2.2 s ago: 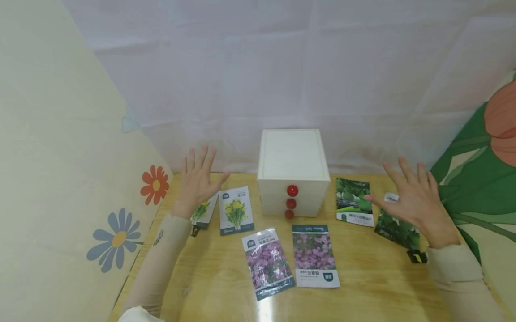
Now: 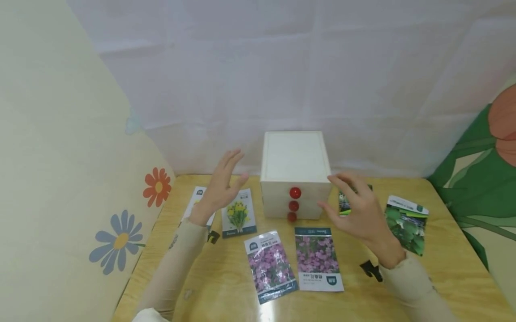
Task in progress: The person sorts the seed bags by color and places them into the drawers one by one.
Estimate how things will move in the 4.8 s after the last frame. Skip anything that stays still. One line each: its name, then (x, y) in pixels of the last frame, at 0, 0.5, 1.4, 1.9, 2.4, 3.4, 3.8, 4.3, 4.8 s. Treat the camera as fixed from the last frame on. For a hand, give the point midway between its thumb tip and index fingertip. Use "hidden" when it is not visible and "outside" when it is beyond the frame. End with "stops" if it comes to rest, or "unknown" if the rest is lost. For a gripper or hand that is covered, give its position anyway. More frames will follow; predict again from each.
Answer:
left hand: (247, 162) (254, 163) (266, 166) stops
right hand: (328, 191) (317, 193) (299, 197) (295, 197) (293, 196) (293, 198) (294, 198) (293, 202) (293, 205)

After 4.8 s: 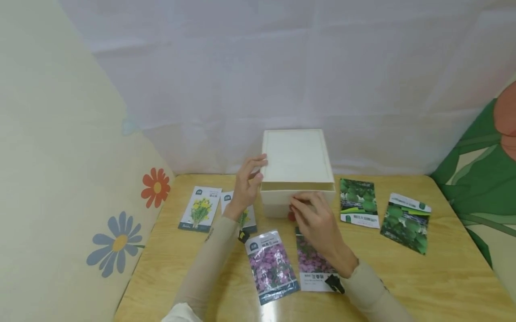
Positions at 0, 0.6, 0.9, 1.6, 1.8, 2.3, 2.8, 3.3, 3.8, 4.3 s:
white top drawer with red knob: (292, 192) (296, 194) (297, 195) (298, 196) (299, 197) (299, 198) (299, 200) (299, 203) (299, 205) (299, 207)
right hand: (294, 206) (294, 214) (295, 216) (295, 219) (295, 221) (296, 224) (296, 227) (296, 234) (297, 240) (298, 245)

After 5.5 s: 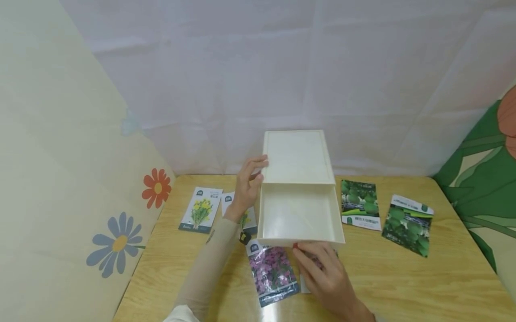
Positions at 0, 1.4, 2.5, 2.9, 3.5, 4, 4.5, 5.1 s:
glossy purple flower seed bag: (272, 269) (272, 269) (273, 269) (273, 270) (272, 271) (274, 276) (284, 280) (291, 282)
left hand: (267, 168) (257, 212) (262, 250) (261, 251) (258, 251) (257, 249) (263, 255) (266, 260)
right hand: (299, 261) (291, 276) (288, 283) (288, 284) (288, 280) (298, 277) (309, 270) (317, 257)

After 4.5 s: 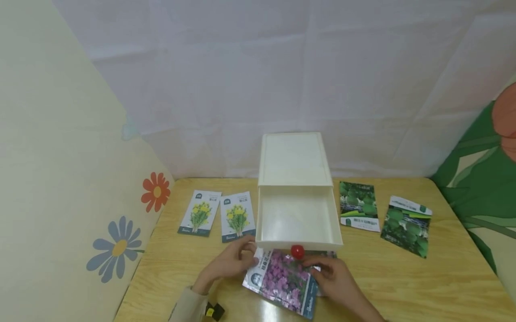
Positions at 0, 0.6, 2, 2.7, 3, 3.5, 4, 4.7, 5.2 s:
glossy purple flower seed bag: (282, 282) (289, 284) (296, 290) (299, 292) (299, 289) (299, 278) (299, 268) (302, 249) (302, 234)
left hand: (262, 257) (265, 263) (263, 284) (263, 286) (264, 281) (261, 270) (263, 260) (263, 256) (263, 248)
right hand: (308, 272) (315, 259) (334, 287) (342, 289) (342, 286) (345, 288) (345, 281) (347, 261) (344, 247)

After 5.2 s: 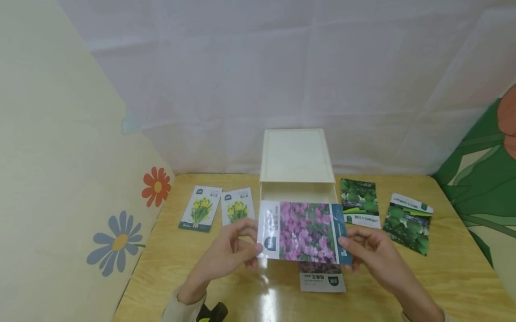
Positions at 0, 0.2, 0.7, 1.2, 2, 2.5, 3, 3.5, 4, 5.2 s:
glossy purple flower seed bag: (303, 232) (303, 227) (301, 217) (301, 210) (300, 201) (299, 198) (298, 194) (297, 199) stops
left hand: (264, 245) (264, 239) (264, 225) (265, 221) (265, 215) (265, 211) (265, 204) (264, 203) (262, 203) (272, 218)
right hand: (346, 245) (346, 241) (348, 229) (345, 224) (343, 216) (339, 211) (340, 205) (340, 199) (344, 203) (347, 240)

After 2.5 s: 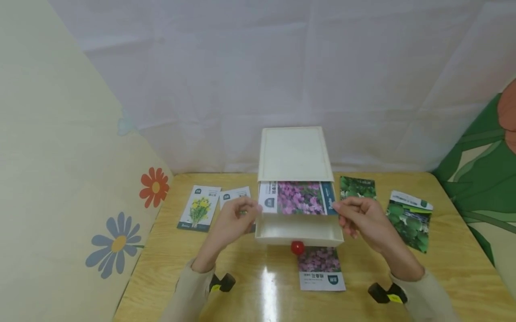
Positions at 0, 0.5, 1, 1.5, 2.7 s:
left hand: (263, 211) (263, 204) (262, 203) (260, 203) (271, 218)
right hand: (338, 210) (338, 204) (339, 198) (343, 202) (346, 239)

